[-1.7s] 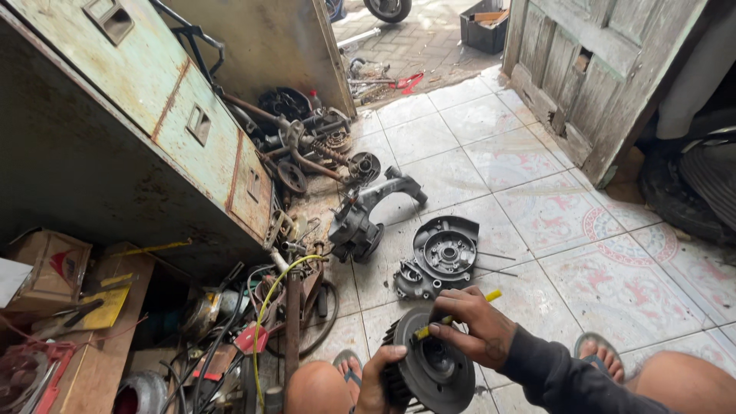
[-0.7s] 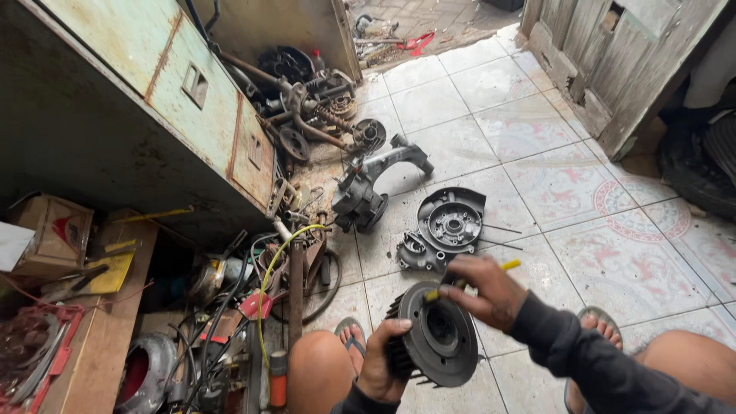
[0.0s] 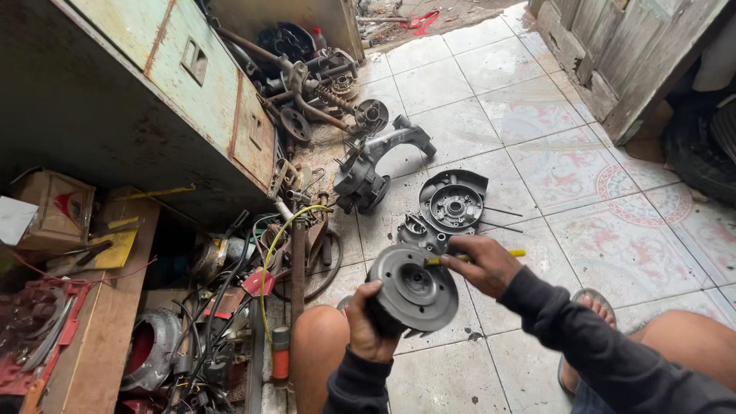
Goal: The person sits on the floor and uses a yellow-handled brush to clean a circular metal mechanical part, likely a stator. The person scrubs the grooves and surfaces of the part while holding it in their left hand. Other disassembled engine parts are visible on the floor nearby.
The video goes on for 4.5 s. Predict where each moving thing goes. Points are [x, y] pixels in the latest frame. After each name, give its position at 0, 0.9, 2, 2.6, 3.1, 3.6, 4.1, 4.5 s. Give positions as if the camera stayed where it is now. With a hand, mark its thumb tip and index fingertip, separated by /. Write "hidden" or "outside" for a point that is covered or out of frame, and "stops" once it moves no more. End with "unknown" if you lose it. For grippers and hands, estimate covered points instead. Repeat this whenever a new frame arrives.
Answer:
round finned metal flywheel: [412, 290] [411, 282] [387, 282] [399, 283] [399, 284] [397, 284] [398, 289] [407, 293]
yellow-handled brush: [474, 258] [469, 262] [452, 284] [458, 281] [485, 251] [469, 264] [469, 266] [484, 247]
left hand: [378, 281]/[397, 265] [381, 283]/[390, 276] [357, 282]/[372, 263] [359, 286]/[379, 265] [353, 282]/[373, 265] [352, 281]/[374, 265] [352, 292]/[374, 270] [367, 304]/[376, 285]
right hand: [440, 259]/[449, 265] [430, 276]/[438, 271] [423, 292]/[420, 297] [432, 305]/[436, 306] [454, 273]/[464, 274] [441, 287]/[450, 285] [440, 290]/[447, 291] [449, 252]/[459, 258]

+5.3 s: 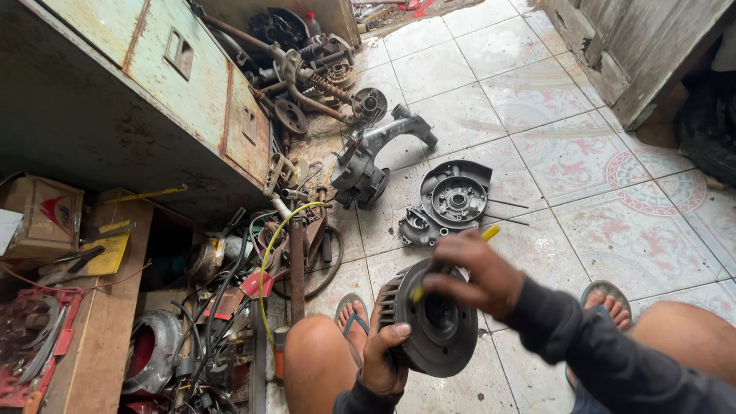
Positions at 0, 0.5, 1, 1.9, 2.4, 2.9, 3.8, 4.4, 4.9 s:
yellow-handled brush: [455, 263] [451, 279] [470, 258] [457, 271] [481, 244] [458, 266] [450, 282] [456, 279] [470, 258]
left hand: [404, 327]/[405, 283] [411, 330]/[413, 289] [414, 325]/[416, 283] [409, 319]/[414, 283] [400, 318]/[401, 285] stops
right hand: [425, 284]/[438, 280] [420, 301]/[438, 294] [434, 272]/[449, 273] [427, 286]/[441, 280] [443, 252]/[465, 253] [425, 275]/[438, 279] [418, 292]/[433, 296] [425, 294]/[437, 297] [439, 264]/[449, 273]

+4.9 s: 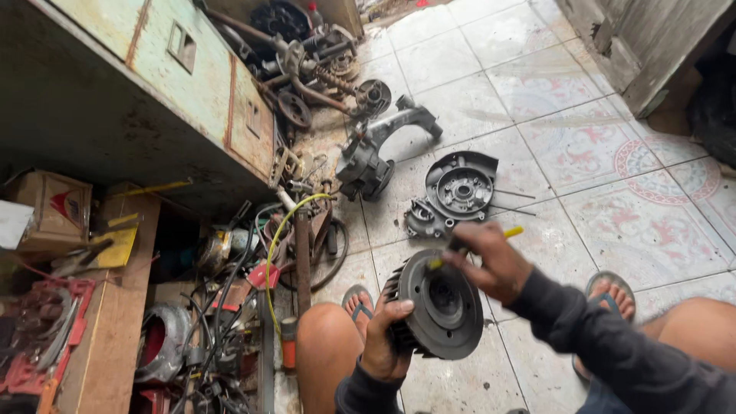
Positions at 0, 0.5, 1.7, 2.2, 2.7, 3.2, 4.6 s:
round finned metal flywheel: [437, 305] [446, 308] [442, 315] [452, 321] [450, 323] [447, 322] [447, 329]
yellow-handled brush: [474, 247] [469, 255] [463, 265] [471, 280] [490, 248] [473, 258] [469, 285]
left hand: [407, 304]/[414, 277] [393, 291]/[419, 279] [394, 285]/[416, 279] [406, 287]/[426, 286] [406, 289]/[422, 288] [404, 287]/[421, 284] [403, 292]/[425, 291]
right hand: [442, 253]/[453, 262] [438, 271]/[454, 274] [433, 286]/[448, 282] [443, 303]/[447, 301] [455, 270]/[472, 268] [440, 279]/[457, 276] [439, 309]/[449, 307]

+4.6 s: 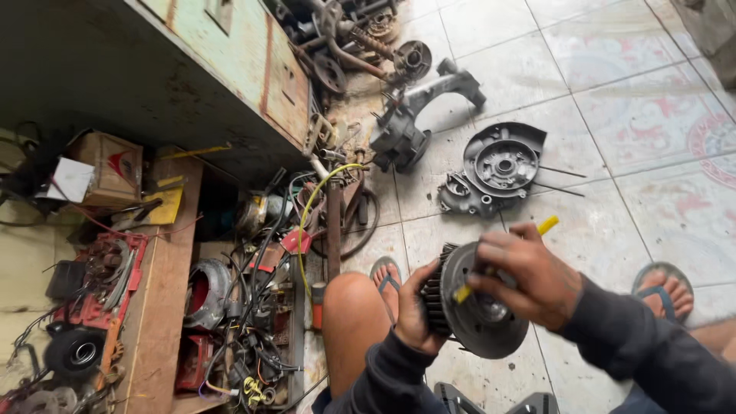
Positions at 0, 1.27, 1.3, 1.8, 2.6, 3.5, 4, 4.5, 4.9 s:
round finned metal flywheel: [477, 301] [482, 286] [477, 287] [481, 288] stops
yellow-handled brush: [506, 259] [516, 248] [517, 243] [531, 235] [545, 220] [529, 238] [525, 239] [539, 215] [511, 238]
left hand: [434, 261]/[458, 262] [439, 248]/[461, 252] [437, 247]/[459, 254] [442, 248]/[463, 255] [439, 252]/[459, 253] [437, 253]/[456, 253] [435, 254]/[456, 254] [441, 254]/[460, 252] [443, 253]/[465, 251]
right hand: [472, 281]/[483, 279] [481, 261]/[498, 259] [479, 260]/[497, 258] [495, 250]/[508, 248] [502, 231]/[521, 236] [494, 254]/[506, 256] [488, 250]/[504, 254] [501, 222]/[502, 224] [477, 249]/[494, 253]

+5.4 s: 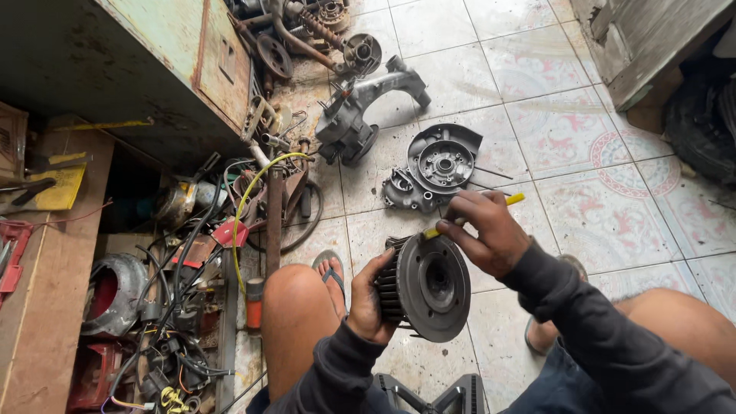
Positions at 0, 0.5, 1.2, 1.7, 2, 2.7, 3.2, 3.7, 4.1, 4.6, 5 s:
round finned metal flywheel: [427, 287] [429, 290] [428, 286] [426, 290] [426, 291] [427, 298] [427, 289] [404, 267] [419, 272] [401, 236] [425, 246]
yellow-handled brush: [473, 216] [448, 251] [470, 226] [449, 252] [444, 255] [446, 254] [474, 223] [481, 229] [480, 225] [488, 216] [496, 219]
left hand: [390, 251]/[407, 251] [390, 251]/[411, 252] [390, 249]/[410, 250] [389, 249]/[411, 252] [389, 252]/[410, 257] [391, 254]/[411, 255] [387, 253]/[407, 255] [353, 245]/[378, 237] [368, 251]/[388, 242] [353, 219]/[371, 210] [379, 217]/[401, 211]
right hand: [439, 227]/[456, 230] [417, 269]/[422, 267] [437, 232]/[442, 237] [419, 266]/[432, 270] [420, 259]/[433, 261] [417, 272]/[427, 276] [439, 234]/[454, 238] [444, 224]/[452, 231] [445, 216]/[462, 225] [444, 205]/[458, 207] [452, 206]/[458, 204]

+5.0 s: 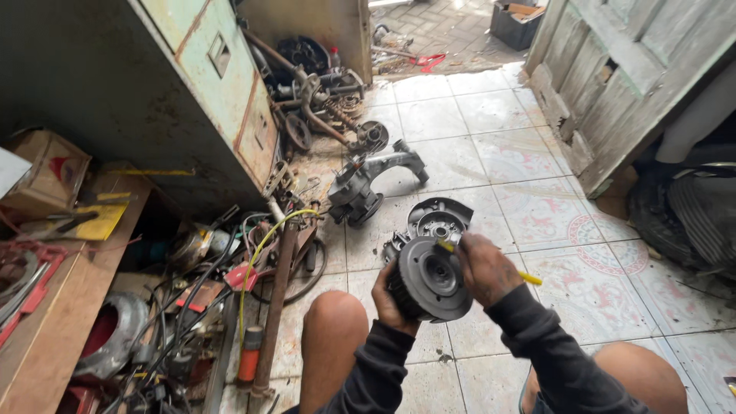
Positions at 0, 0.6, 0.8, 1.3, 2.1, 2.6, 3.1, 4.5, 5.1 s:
round finned metal flywheel: [431, 279] [434, 282] [439, 286] [430, 300] [426, 300] [428, 302] [410, 294] [414, 288] [410, 283]
yellow-handled brush: [490, 263] [492, 265] [500, 255] [483, 256] [445, 274] [465, 246] [467, 252] [478, 272] [489, 260]
left hand: [394, 252]/[412, 249] [395, 262]/[417, 254] [402, 264]/[419, 260] [393, 275]/[408, 273] [397, 270]/[412, 273] [400, 271]/[412, 280] [383, 267]/[379, 276] [392, 269]/[394, 256] [387, 258]/[390, 264]
right hand: [454, 250]/[458, 250] [459, 265]/[458, 258] [471, 252]/[475, 255] [458, 256]/[455, 257] [423, 287]/[419, 286] [441, 255]/[435, 250] [442, 256]/[443, 250] [444, 280]/[452, 280] [451, 268]/[458, 267]

